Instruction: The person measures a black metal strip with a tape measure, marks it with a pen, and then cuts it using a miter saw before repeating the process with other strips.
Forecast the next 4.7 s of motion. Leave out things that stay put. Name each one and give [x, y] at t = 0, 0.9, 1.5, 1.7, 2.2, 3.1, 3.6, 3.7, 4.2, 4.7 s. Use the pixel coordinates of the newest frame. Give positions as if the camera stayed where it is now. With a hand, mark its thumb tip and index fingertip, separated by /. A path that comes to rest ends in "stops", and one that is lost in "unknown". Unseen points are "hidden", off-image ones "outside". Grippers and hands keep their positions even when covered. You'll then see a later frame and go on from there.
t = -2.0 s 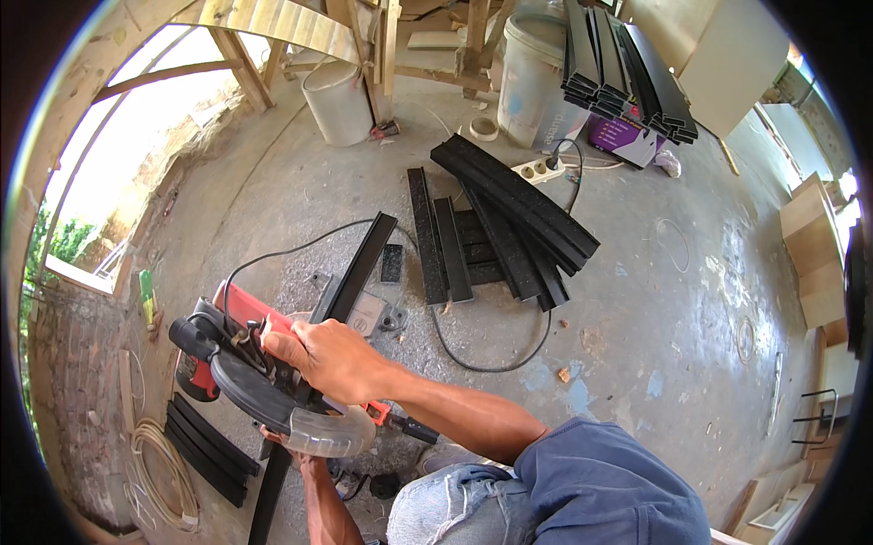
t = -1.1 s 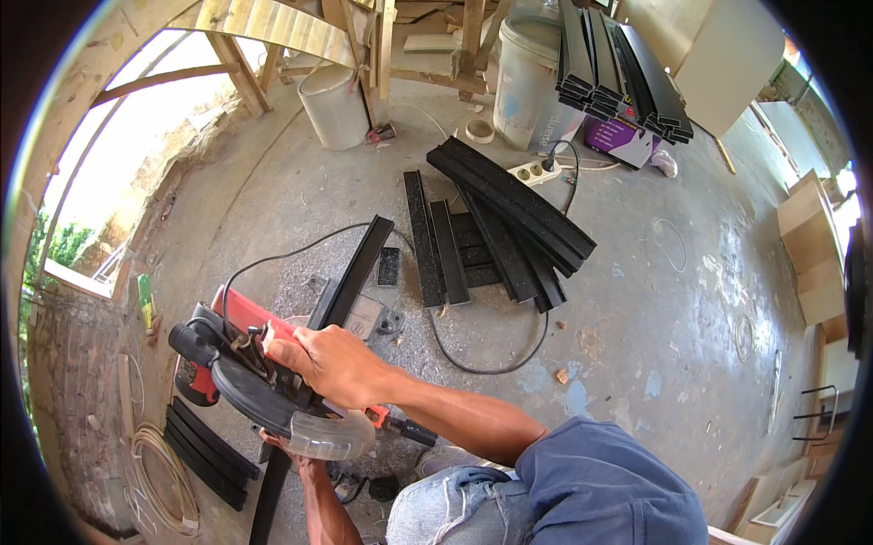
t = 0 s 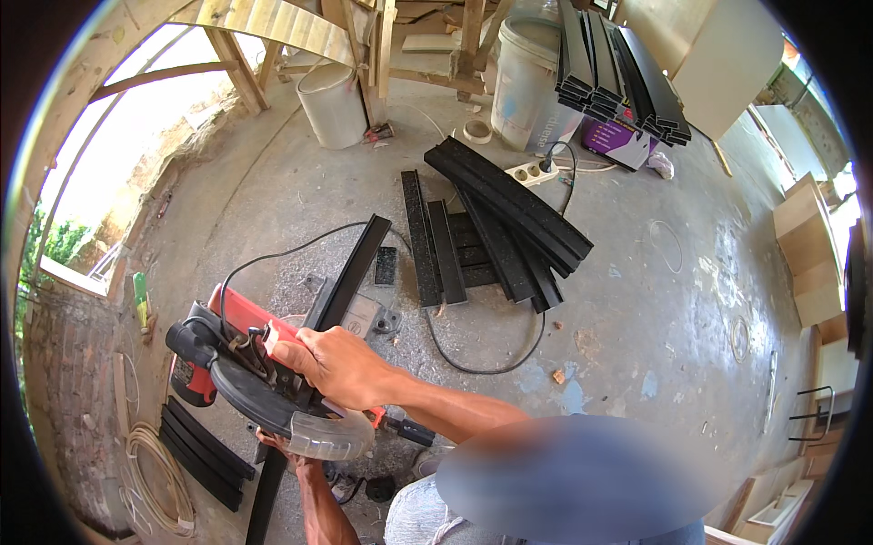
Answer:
red and black miter saw: [256, 377] [258, 380] [259, 377] [259, 377] [261, 377] [267, 376] [253, 368] [238, 348] [221, 333] [233, 344]
long black metal strip: [266, 497] [268, 496] [266, 494] [267, 495] [265, 496] [266, 496] [265, 513] [264, 508] [266, 487] [261, 519]
left hand: [318, 421]/[298, 415] [316, 420]/[295, 414] [315, 418]/[296, 415] [311, 419]/[291, 410] [311, 419]/[289, 410] [315, 418]/[289, 407] [311, 412]/[289, 403] [311, 419]/[296, 405] [309, 411]/[292, 384] [280, 475]/[267, 449]
right hand: [275, 345]/[310, 362] [287, 351]/[317, 365] [292, 352]/[318, 363] [285, 351]/[313, 362] [296, 358]/[320, 364] [318, 366]/[332, 369] [186, 301]/[234, 327] [166, 271]/[200, 295] [179, 214]/[176, 219] [325, 123]/[314, 122]

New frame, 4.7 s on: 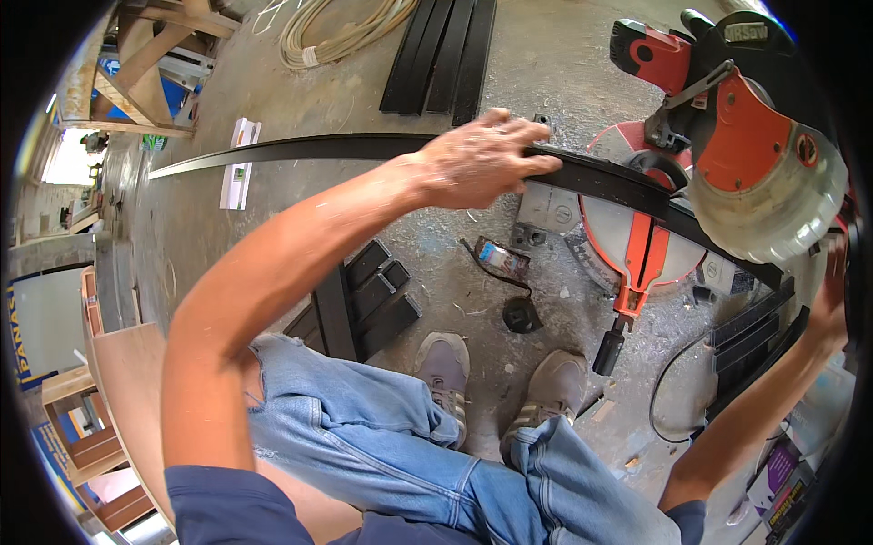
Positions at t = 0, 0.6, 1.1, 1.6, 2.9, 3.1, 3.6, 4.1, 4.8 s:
long black metal strip: [382, 146] [408, 149] [408, 149] [408, 149] [408, 149] [408, 149] [413, 176] [400, 251] [277, 236]
short black metal strip: [723, 245] [723, 245] [723, 245] [723, 245] [723, 245] [745, 254] hidden hidden hidden
left hand: [514, 182]/[555, 162] [379, 336]/[397, 313] [354, 297]/[367, 270] [337, 288]/[332, 262] [326, 229]/[324, 204] [367, 185]/[371, 147] [377, 190]/[400, 160] [365, 265]/[383, 238] [435, 235]/[443, 169]

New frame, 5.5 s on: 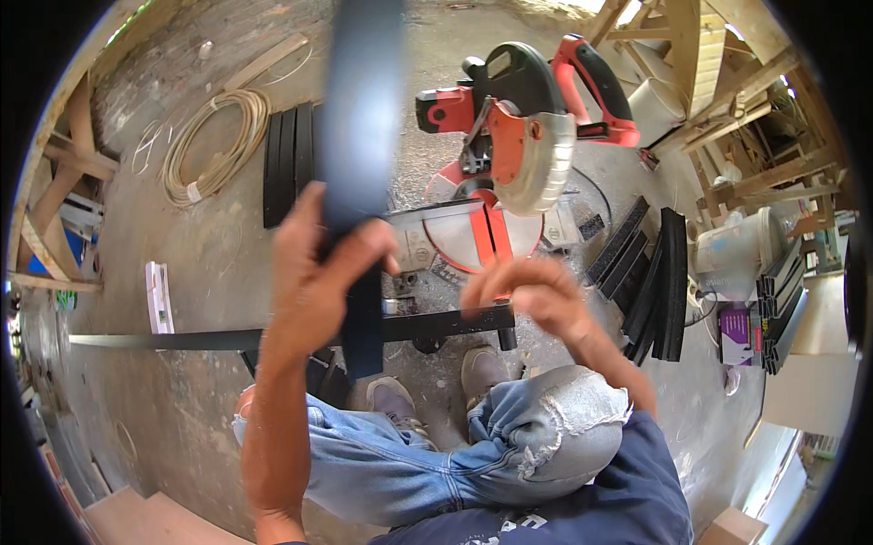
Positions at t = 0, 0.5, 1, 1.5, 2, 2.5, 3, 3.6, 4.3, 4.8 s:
short black metal strip: [359, 191] [193, 172] [245, 176] [306, 157] [230, 173] [228, 194] [205, 203] [213, 229] stops
black and yellow tape measure: [428, 345] [435, 331] [450, 300] [403, 195] [524, 285] [401, 216] [379, 224] [430, 199] [416, 204] [416, 205]
left hand: [384, 226]/[375, 208] [233, 203]/[227, 163] [292, 195]/[303, 183] [377, 169]/[361, 177] [284, 162]/[268, 165] [176, 212]/[251, 167] [167, 217]/[243, 169] [110, 249]/[145, 215] [108, 259]/[136, 227] [106, 257]/[138, 228]
right hand: [511, 300]/[478, 298] [434, 355]/[422, 345] [437, 344]/[440, 281] [372, 216]/[390, 146] [518, 292]/[507, 265] [384, 230]/[373, 188] [364, 238]/[355, 196] [418, 219]/[406, 171] [410, 224]/[400, 171] [409, 224]/[399, 172]

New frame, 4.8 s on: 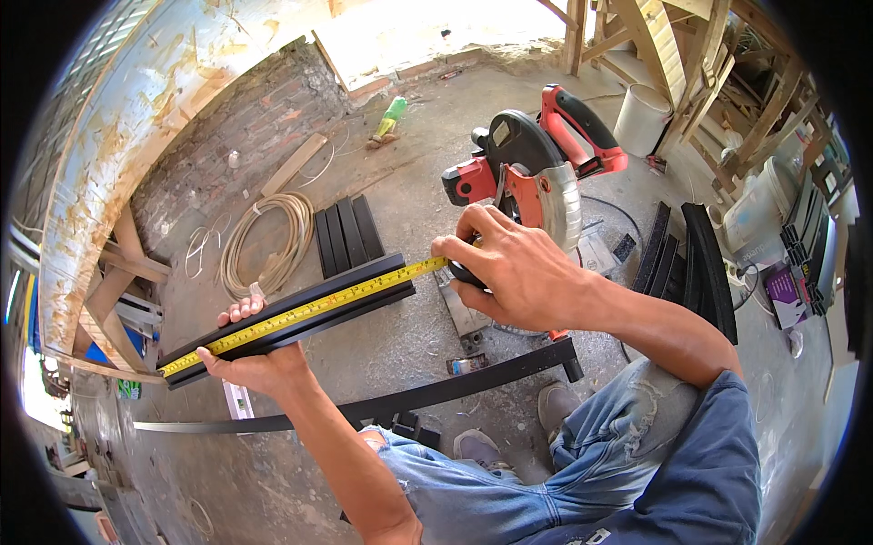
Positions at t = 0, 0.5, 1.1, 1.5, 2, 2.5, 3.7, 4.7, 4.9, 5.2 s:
short black metal strip: [288, 322] [287, 320] [287, 319] [287, 319] [287, 317] [288, 318] [358, 318] [444, 306] stops
black and yellow tape measure: [468, 271] [468, 271] [467, 270] [468, 270] [468, 269] [469, 269] [627, 356] [618, 357] stops
left hand: [198, 345]/[228, 320] [202, 344]/[229, 316] [199, 344]/[228, 318] [200, 343]/[229, 317] [201, 342]/[230, 317] [200, 340]/[230, 315] [311, 311]/[323, 307] [407, 316]/[411, 314] [417, 314]/[420, 312] [418, 315]/[416, 314]
right hand: [466, 287]/[449, 248] [466, 282]/[445, 246] [464, 279]/[444, 243] [466, 279]/[445, 243] [465, 278]/[446, 242] [469, 283]/[449, 243] [618, 363]/[631, 337] [529, 300]/[534, 285] [523, 296]/[527, 290] [523, 290]/[530, 286]

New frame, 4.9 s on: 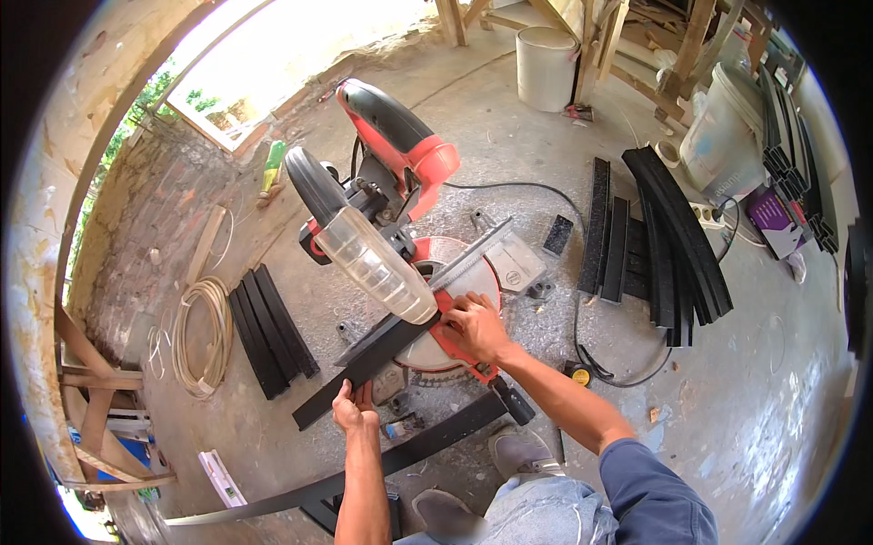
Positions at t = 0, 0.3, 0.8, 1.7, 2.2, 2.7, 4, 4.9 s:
red and black miter saw: [377, 240] [377, 240] [377, 240] [377, 240] [394, 224] [384, 299] [407, 304] [406, 305]
left hand: [341, 380]/[346, 375] [345, 379]/[345, 376] [344, 378]/[350, 379] [415, 349]/[412, 329] [418, 345]/[415, 326] [422, 346]/[418, 325] [425, 339]/[422, 322] [425, 340]/[422, 318]
right hand: [442, 334]/[447, 325] [442, 326]/[449, 319] [440, 327]/[445, 316] [466, 311]/[467, 294] [364, 90]/[382, 60] [506, 255]/[499, 177] [518, 255]/[537, 179] [518, 260]/[538, 183]

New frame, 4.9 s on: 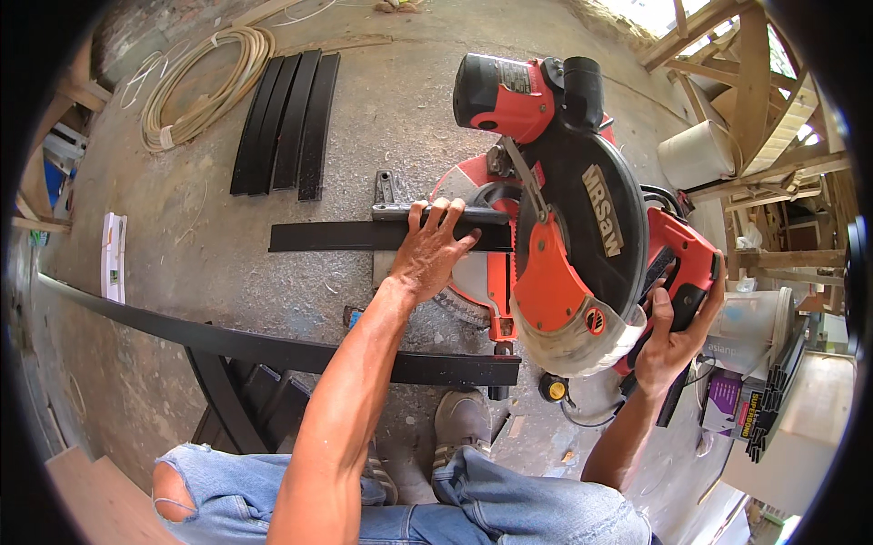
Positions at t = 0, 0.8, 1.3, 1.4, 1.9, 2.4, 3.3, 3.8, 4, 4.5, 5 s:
red and black miter saw: [573, 238] [566, 238] [568, 239] [568, 237] [570, 221] [566, 216] [565, 214] [563, 214] [564, 214] [564, 216] hidden
right hand: [665, 289]/[714, 259] [671, 286]/[702, 264] [727, 261]/[678, 238] [728, 256]/[682, 227] [731, 230]/[686, 208] [724, 232]/[678, 209] [714, 243]/[670, 215] [712, 247]/[668, 219] stops

